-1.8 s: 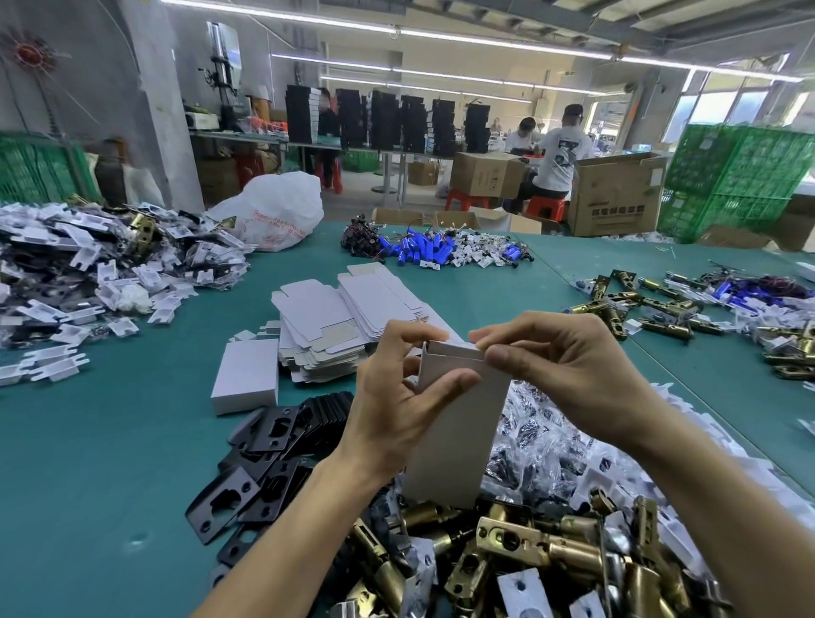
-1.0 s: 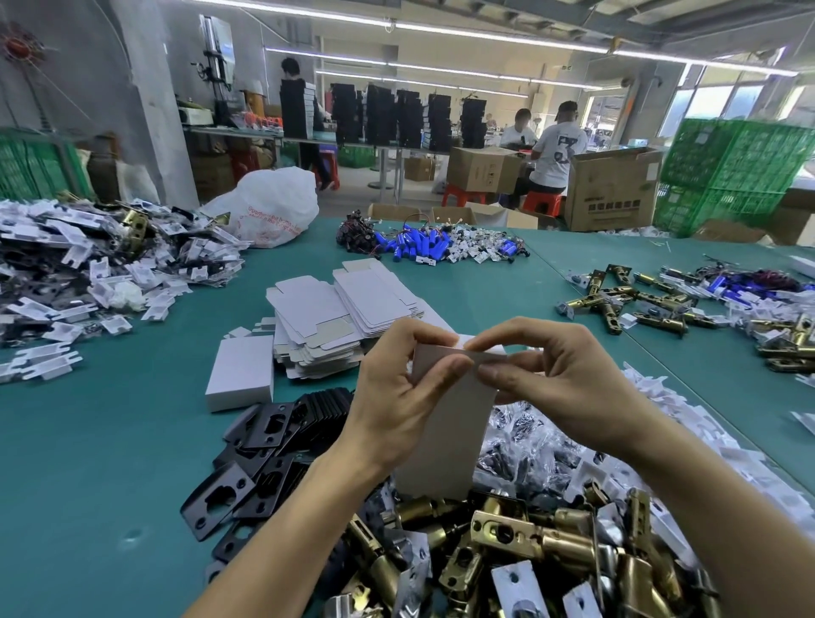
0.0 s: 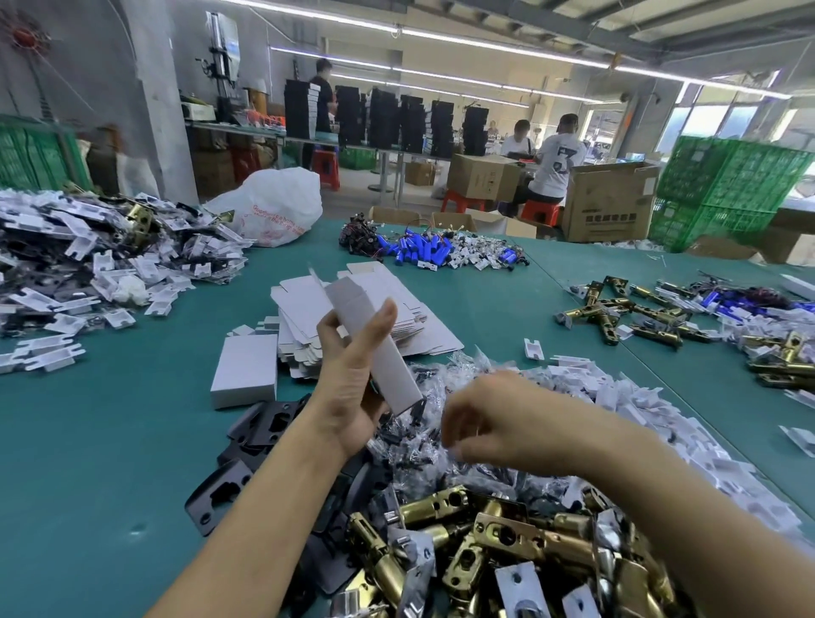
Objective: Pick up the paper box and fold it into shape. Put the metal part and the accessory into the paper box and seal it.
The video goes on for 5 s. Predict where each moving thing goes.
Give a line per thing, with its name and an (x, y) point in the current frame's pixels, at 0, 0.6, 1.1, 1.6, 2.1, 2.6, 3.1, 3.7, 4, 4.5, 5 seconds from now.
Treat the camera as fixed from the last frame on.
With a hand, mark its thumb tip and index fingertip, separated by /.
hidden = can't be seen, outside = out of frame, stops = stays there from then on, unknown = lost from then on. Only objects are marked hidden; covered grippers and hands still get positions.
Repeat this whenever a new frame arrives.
white paper box: (376, 347) (355, 333) (383, 350) (425, 379) (430, 378) (410, 368) (418, 347) (431, 354) (440, 362) (455, 393) (447, 394)
brass door latch: (433, 506) (408, 509) (484, 342) (482, 331) (464, 333) (452, 342) (440, 349) (449, 359) hidden hidden hidden
small white plastic insert: hidden hidden hidden hidden hidden hidden hidden (586, 398) (557, 359) (483, 324) hidden
left hand: (400, 306)/(371, 307) (406, 318)/(346, 294) (434, 373)/(385, 314) (462, 429)/(440, 338) (465, 427)/(440, 345) (450, 400)/(419, 337) (464, 404)/(429, 324) (472, 415)/(442, 331) (477, 425)/(454, 345) (485, 443)/(483, 372) (479, 432)/(476, 368)
right hand: (445, 446)/(436, 439) (410, 480)/(407, 471) (474, 342)/(472, 342) (470, 307)/(481, 296) (434, 314)/(445, 319) (523, 337)/(515, 347) (597, 407)/(591, 408) (581, 416)/(588, 418) (577, 340)/(557, 342) (496, 283)/(478, 295) (474, 342)/(454, 350)

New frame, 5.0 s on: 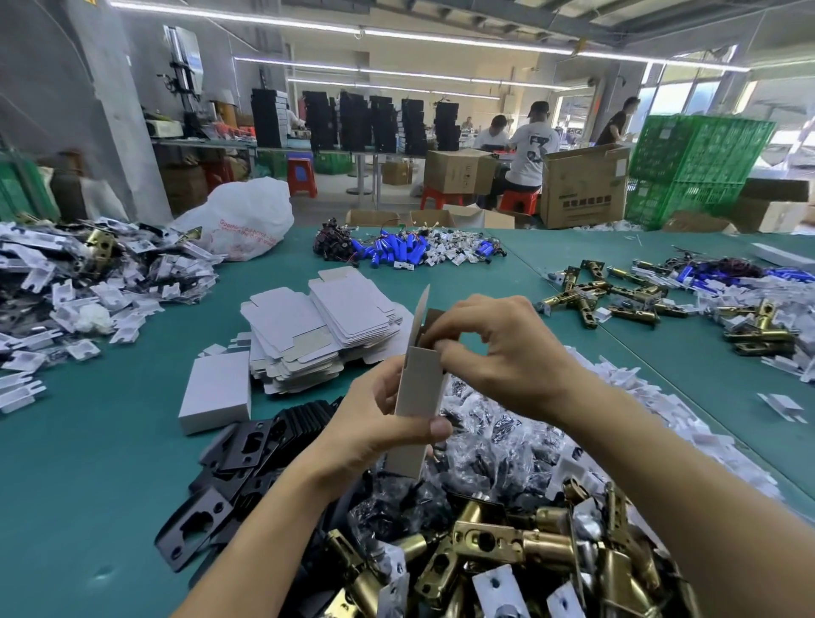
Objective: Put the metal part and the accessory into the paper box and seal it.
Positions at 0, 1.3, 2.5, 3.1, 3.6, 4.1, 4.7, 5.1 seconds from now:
white paper box: (416, 398) (345, 349) (333, 348) (378, 397) (390, 400) (380, 401) (364, 377) (363, 374)
black strike plate: hidden hidden (432, 381) (474, 374) (429, 346) hidden hidden hidden
left hand: (450, 435)/(446, 368) (392, 356)/(344, 324) (372, 367)/(342, 323) (407, 427)/(408, 373) (365, 403)/(427, 397) (352, 388)/(426, 387) (330, 358)/(404, 343) (333, 380)/(390, 351)
right hand: (438, 342)/(418, 352) (417, 341)/(435, 341) (424, 373)/(436, 367) (470, 360)/(471, 362) (441, 339)/(437, 335) (391, 352)/(375, 355) (446, 416)/(435, 382) (452, 396)/(442, 390)

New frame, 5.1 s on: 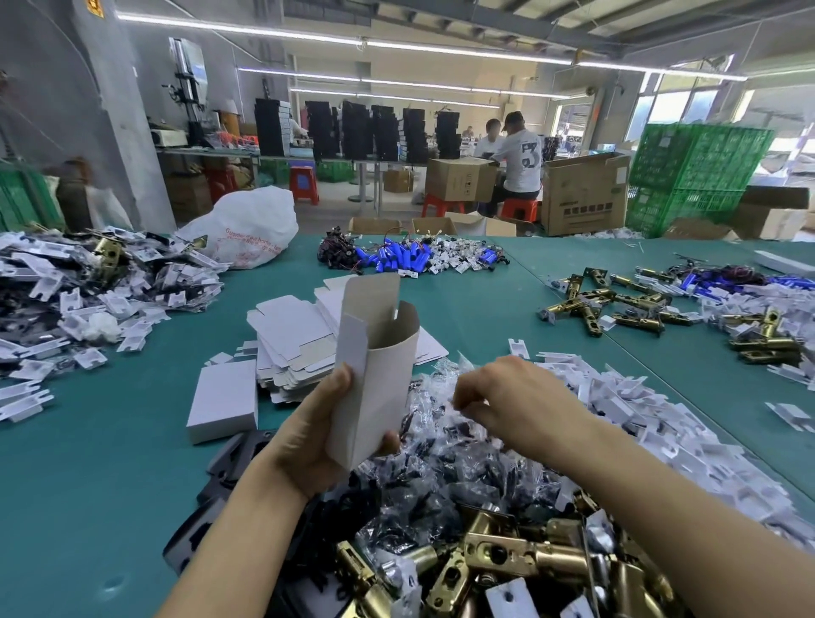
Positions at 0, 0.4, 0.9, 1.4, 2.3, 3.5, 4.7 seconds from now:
white paper box: (374, 385) (381, 385) (393, 401) (393, 404) (399, 409) (452, 410) (458, 427)
small clear bag of screws: hidden (455, 427) (409, 331) (397, 356) hidden hidden hidden
left hand: (346, 391)/(400, 361) (351, 373)/(410, 363) (378, 377)/(435, 378) (371, 386)/(436, 383) (379, 381)/(442, 388) (439, 382)/(436, 347) (452, 406)/(437, 382)
right hand: (460, 406)/(450, 399) (435, 439)/(432, 422) (417, 314)/(417, 295) (388, 345)/(396, 345) (408, 345)/(392, 343) (462, 406)/(447, 367) (482, 376)/(471, 363)

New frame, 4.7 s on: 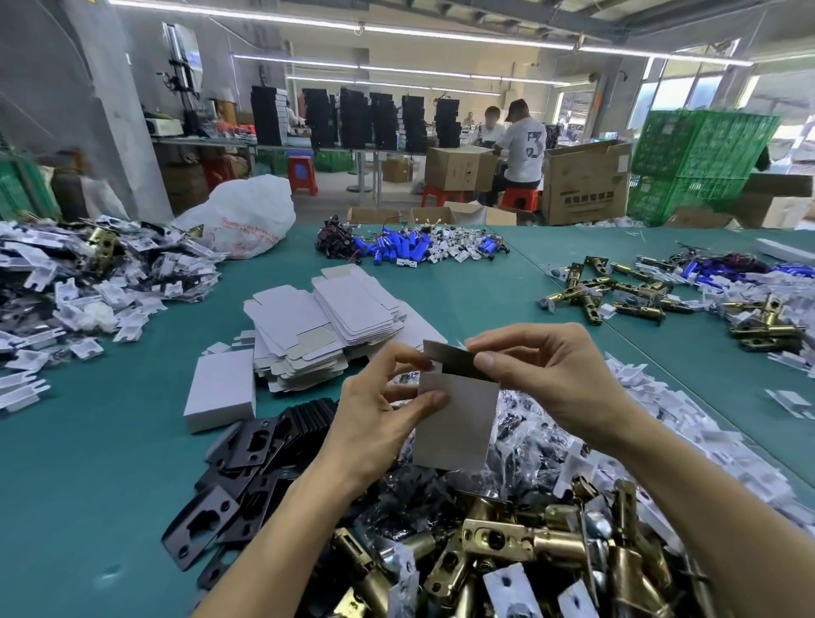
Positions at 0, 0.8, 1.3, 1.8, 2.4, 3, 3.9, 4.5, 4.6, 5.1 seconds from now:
white paper box: (456, 414) (454, 415) (451, 418) (450, 419) (448, 423) (447, 428) (447, 349) (406, 373) (410, 378) (246, 332)
left hand: (450, 393)/(435, 369) (447, 397)/(440, 362) (442, 398)/(441, 375) (444, 401)/(418, 365) (434, 362)/(442, 360) (450, 404)/(451, 368) (444, 355)/(420, 330) (384, 332)/(380, 353) (402, 345)/(389, 366) (227, 325)/(228, 333)
right hand: (480, 362)/(469, 349) (484, 371)/(476, 346) (475, 387)/(461, 358) (472, 369)/(470, 363) (467, 373)/(467, 378) (475, 405)/(453, 372) (486, 340)/(480, 303) (459, 363)/(442, 348) (462, 360)/(447, 348) (469, 363)/(458, 355)

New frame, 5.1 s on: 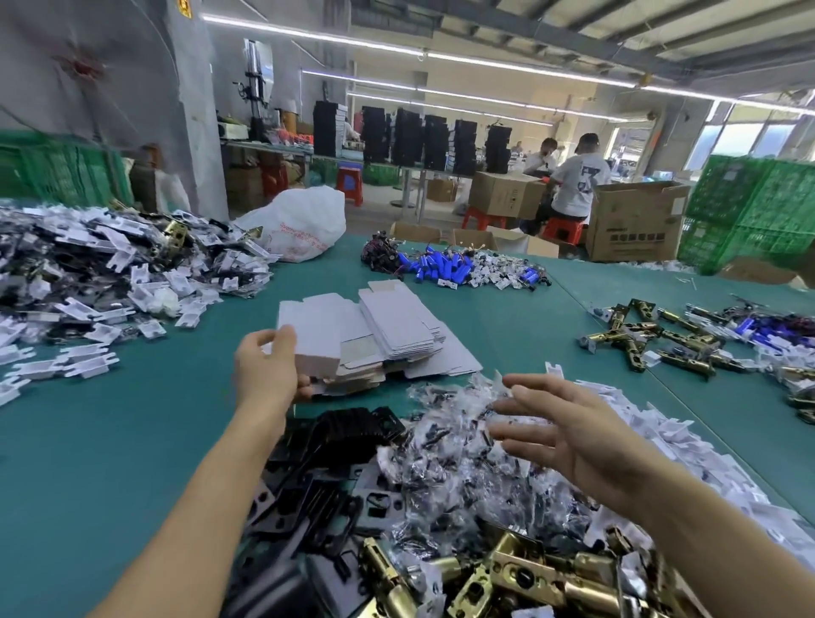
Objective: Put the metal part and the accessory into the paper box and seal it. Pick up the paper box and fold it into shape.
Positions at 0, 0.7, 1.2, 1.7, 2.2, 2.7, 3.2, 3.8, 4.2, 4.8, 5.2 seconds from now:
white paper box: (309, 338) (269, 360) (274, 355) (275, 358) (269, 369) stops
white paper box: (339, 315) (339, 315) (339, 315) (339, 315) (339, 315) (338, 316) (333, 315) (507, 384) (491, 415) (444, 362) (487, 396)
left hand: (284, 326)/(282, 333) (251, 351)/(240, 340) (300, 361)/(258, 343) (314, 361)/(257, 355) (347, 344)/(315, 323) (346, 337)/(323, 335) (306, 360)/(323, 339) (455, 410)/(479, 403) (480, 454)/(500, 429) (476, 426)/(404, 317) (478, 455)/(451, 332)
right hand: (512, 394)/(500, 385) (533, 417)/(514, 409) (536, 427)/(518, 420) (528, 430)/(513, 424) (523, 438)/(510, 431) (514, 444)/(505, 440) (513, 443)/(502, 440) (526, 387)/(505, 388) (511, 402)/(498, 426) (479, 433)/(468, 386) (514, 392)/(514, 377)

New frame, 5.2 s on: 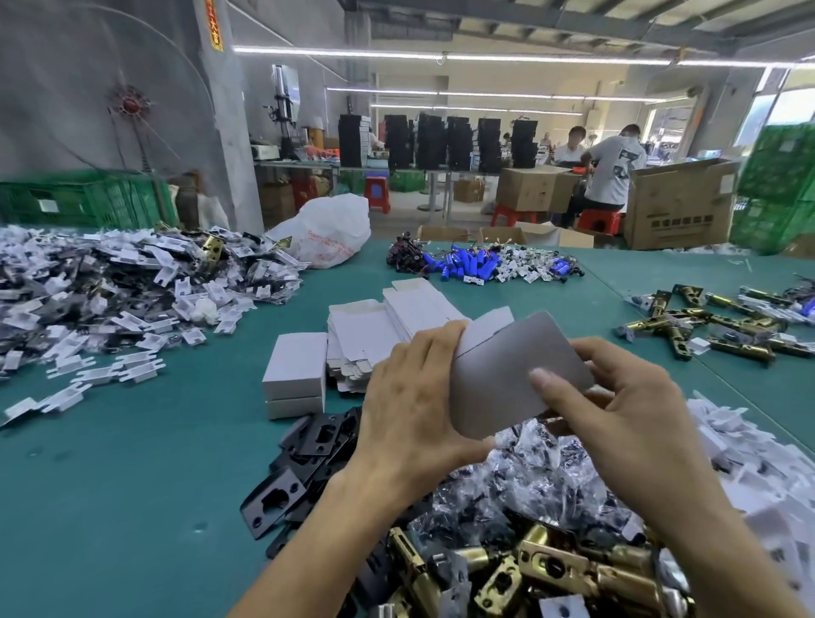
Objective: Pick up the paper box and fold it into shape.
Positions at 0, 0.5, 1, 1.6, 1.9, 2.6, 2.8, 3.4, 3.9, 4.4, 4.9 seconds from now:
white paper box: (499, 376) (497, 370) (513, 420) (472, 396) (461, 393) (472, 413) (472, 420) (481, 429) (489, 433) (473, 427) (462, 414)
left hand: (502, 444)/(467, 319) (453, 404)/(453, 319) (505, 458)/(525, 395) (530, 433)/(475, 322) (513, 395)/(456, 328) (512, 433)/(473, 384) (513, 443)/(468, 374) (516, 459)/(478, 354) (521, 467)/(486, 362) (508, 446)/(485, 360) (513, 420)/(470, 354)
right hand: (533, 375)/(532, 359) (522, 369)/(562, 325) (512, 382)/(533, 420) (528, 386)/(522, 336) (484, 397)/(486, 349) (482, 410)/(493, 343) (492, 388)/(481, 376) (493, 399)/(499, 402) (513, 411)/(502, 406) (499, 420)/(475, 388) (494, 406)/(492, 384)

